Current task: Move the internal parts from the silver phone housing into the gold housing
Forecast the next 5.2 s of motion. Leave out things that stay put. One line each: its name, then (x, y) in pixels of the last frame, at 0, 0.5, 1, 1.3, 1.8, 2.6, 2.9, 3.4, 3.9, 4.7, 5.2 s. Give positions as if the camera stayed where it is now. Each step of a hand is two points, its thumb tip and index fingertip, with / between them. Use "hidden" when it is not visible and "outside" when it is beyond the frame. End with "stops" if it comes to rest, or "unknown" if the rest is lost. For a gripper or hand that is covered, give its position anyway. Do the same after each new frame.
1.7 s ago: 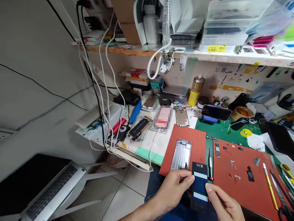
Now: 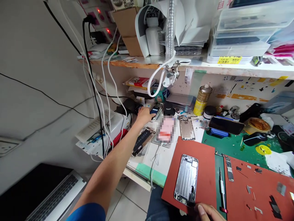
silver phone housing: (187, 179) (187, 179) (187, 179) (189, 176) (189, 185) (184, 184) (177, 184) (171, 193) (177, 214) (179, 218) (182, 220)
gold phone housing: (187, 128) (187, 128) (187, 128) (187, 128) (187, 128) (187, 128) (187, 127) (195, 139) (213, 218) outside outside
left hand: (155, 111)/(151, 107) (175, 181)/(173, 182) (182, 187)/(179, 176) (182, 185)/(182, 175) (182, 182)/(184, 177) (179, 171)/(191, 173) (169, 170)/(185, 174) (161, 175)/(182, 181) (170, 191)/(192, 198) (172, 197)/(188, 201) (177, 197)/(198, 204)

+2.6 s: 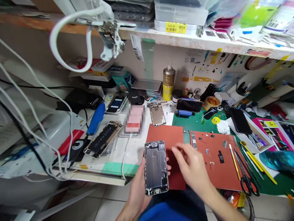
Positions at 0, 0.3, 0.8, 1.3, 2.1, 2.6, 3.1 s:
silver phone housing: (156, 168) (148, 171) (139, 183) (147, 198) (151, 200) (150, 202) (149, 200)
gold phone housing: (157, 114) (157, 114) (163, 125) (179, 186) (186, 192) (184, 191) (182, 189)
left hand: (149, 158)/(162, 156) (138, 161)/(156, 159) (127, 169)/(151, 167) (137, 181)/(161, 178) (141, 185)/(159, 181) (143, 184)/(166, 181) (140, 186)/(158, 180)
right hand: (173, 147)/(171, 150) (161, 118)/(165, 115) (168, 127)/(170, 131) (191, 195)/(189, 186) (200, 202)/(194, 193) unknown

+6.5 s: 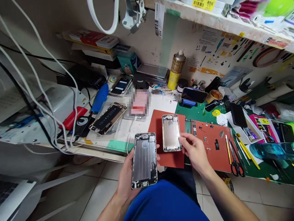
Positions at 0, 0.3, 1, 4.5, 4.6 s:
silver phone housing: (145, 160) (143, 165) (158, 169) hidden (169, 149)
gold phone housing: (171, 133) (164, 108) stops
thin metal pry tool: hidden hidden hidden (276, 186) (247, 177)
left hand: (138, 147)/(155, 145) (135, 152)/(155, 149) (156, 151)/(173, 162) unknown
right hand: (179, 136)/(177, 137) (168, 110)/(170, 109) (173, 134)/(172, 141) (283, 194)/(272, 192) (255, 186)/(242, 183)

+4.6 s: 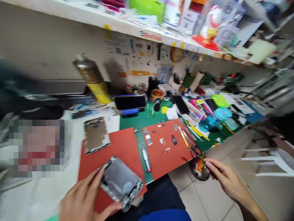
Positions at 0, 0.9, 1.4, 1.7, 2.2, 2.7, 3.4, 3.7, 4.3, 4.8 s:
silver phone housing: (121, 182) (120, 186) (119, 187) (118, 187) (116, 188) (116, 188) (117, 187) (117, 187) (116, 188) (115, 188)
thin metal pry tool: (202, 158) (132, 189) (131, 188) (128, 186) (129, 181) (130, 174) (128, 174) (129, 174) (131, 173) (128, 174)
left hand: (119, 193)/(104, 167) (111, 197)/(100, 178) (111, 196)/(102, 179) (111, 197)/(101, 179) (112, 197)/(101, 179) (91, 199)/(109, 185) (97, 191)/(109, 183) stops
right hand: (208, 164)/(202, 165) (147, 196)/(138, 192) (147, 193)/(136, 189) (144, 189)/(136, 186) (146, 178)/(136, 177) (146, 166)/(136, 168) (144, 164)/(135, 169) (144, 163)/(135, 169) (146, 161)/(137, 166) (143, 161)/(134, 169)

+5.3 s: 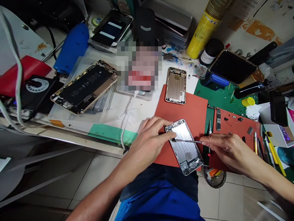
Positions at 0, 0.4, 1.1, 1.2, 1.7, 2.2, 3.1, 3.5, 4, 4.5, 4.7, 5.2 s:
thin metal pry tool: (188, 141) (188, 145) (183, 156) (182, 154) (179, 157) (178, 155) (177, 152) (176, 151) (177, 151) (177, 150) (177, 149) (176, 148)
left hand: (165, 134)/(177, 137) (169, 133)/(176, 131) (168, 133)/(175, 128) (167, 133)/(176, 128) (167, 132)/(175, 128) (167, 131)/(175, 128) (163, 131)/(174, 128) (163, 130)/(174, 127) (158, 130)/(173, 127) (161, 130)/(173, 126) stops
right hand: (212, 142)/(197, 142) (215, 153)/(199, 150) (195, 174)/(187, 163) (195, 173)/(186, 163) (190, 176)/(184, 166) (186, 172)/(181, 163) (180, 168)/(180, 158) (182, 169)/(181, 159) (182, 167)/(182, 156) (182, 166)/(184, 155) (180, 166)/(181, 154) (184, 162)/(179, 151)

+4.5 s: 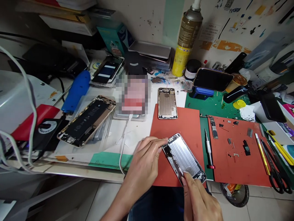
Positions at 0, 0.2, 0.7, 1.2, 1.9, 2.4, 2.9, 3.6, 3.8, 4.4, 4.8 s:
thin metal pry tool: (178, 167) (177, 166) (176, 164) (177, 165) (180, 164) (180, 163) (180, 162) (181, 162) (182, 162) (182, 160) (183, 159)
left hand: (158, 148)/(169, 142) (159, 148)/(169, 143) (160, 148)/(169, 142) (162, 149)/(169, 142) (162, 150)/(169, 143) (161, 150)/(169, 142) (161, 150)/(168, 143) (163, 151)/(169, 143) stops
right hand: (185, 185)/(185, 171) (183, 185)/(182, 170) (186, 179)/(180, 168) (182, 182)/(182, 173) (187, 181)/(185, 172) (187, 180)/(186, 171) (186, 176)/(185, 167) (187, 177)/(186, 167) (187, 177)/(186, 168) (189, 176)/(188, 167) (189, 174)/(189, 167)

